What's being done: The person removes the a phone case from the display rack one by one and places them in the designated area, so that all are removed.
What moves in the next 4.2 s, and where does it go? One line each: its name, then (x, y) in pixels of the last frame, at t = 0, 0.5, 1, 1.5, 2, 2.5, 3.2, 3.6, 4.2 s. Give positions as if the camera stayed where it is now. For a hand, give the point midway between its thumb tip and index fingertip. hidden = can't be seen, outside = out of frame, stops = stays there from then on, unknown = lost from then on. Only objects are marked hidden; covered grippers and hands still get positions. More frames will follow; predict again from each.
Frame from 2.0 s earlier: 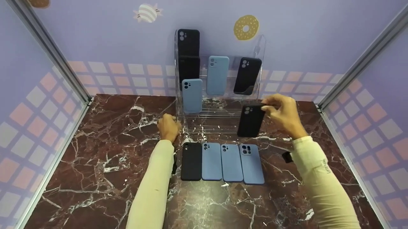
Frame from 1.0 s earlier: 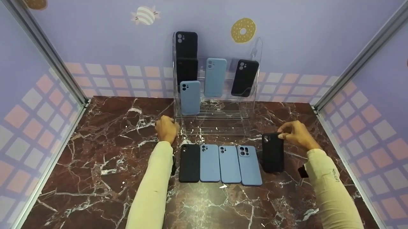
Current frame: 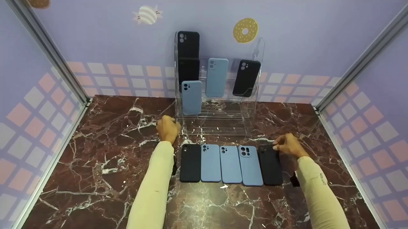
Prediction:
black phone case: (270, 165) (269, 166) (269, 167) (262, 169) stops
right hand: (271, 144) (270, 145) (270, 146) (266, 139) (245, 128) (218, 113) (201, 90) (196, 85) (198, 86)

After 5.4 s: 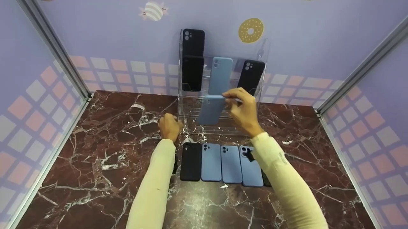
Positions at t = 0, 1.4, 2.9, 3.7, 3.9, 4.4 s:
blue phone case: (212, 110) (293, 152) (291, 169) (291, 170) (296, 161) (296, 161)
right hand: (223, 94) (300, 133) (290, 148) (289, 149) (287, 145) (263, 129)

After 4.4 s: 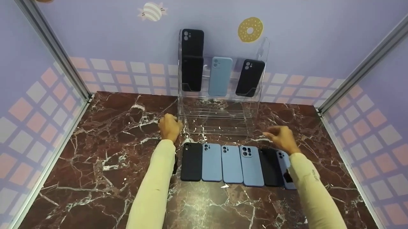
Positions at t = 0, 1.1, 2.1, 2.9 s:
left hand: (177, 118) (177, 117) (215, 85) (247, 64)
right hand: (264, 129) (252, 122) stops

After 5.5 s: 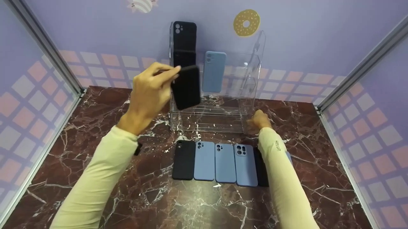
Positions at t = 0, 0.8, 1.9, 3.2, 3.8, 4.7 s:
black phone case: hidden (156, 139) (162, 155) (169, 159) stops

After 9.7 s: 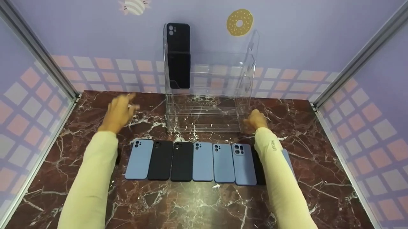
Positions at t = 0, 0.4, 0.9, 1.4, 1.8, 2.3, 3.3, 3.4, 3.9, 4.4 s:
black phone case: (179, 71) (179, 71) (179, 71) (184, 72) (186, 73) (179, 68) (114, 130) (113, 135) (115, 151) (119, 157)
left hand: (136, 98) (155, 62) (180, 57) (179, 57) (179, 59) (169, 55) (108, 108) (108, 114) (112, 128) (118, 133)

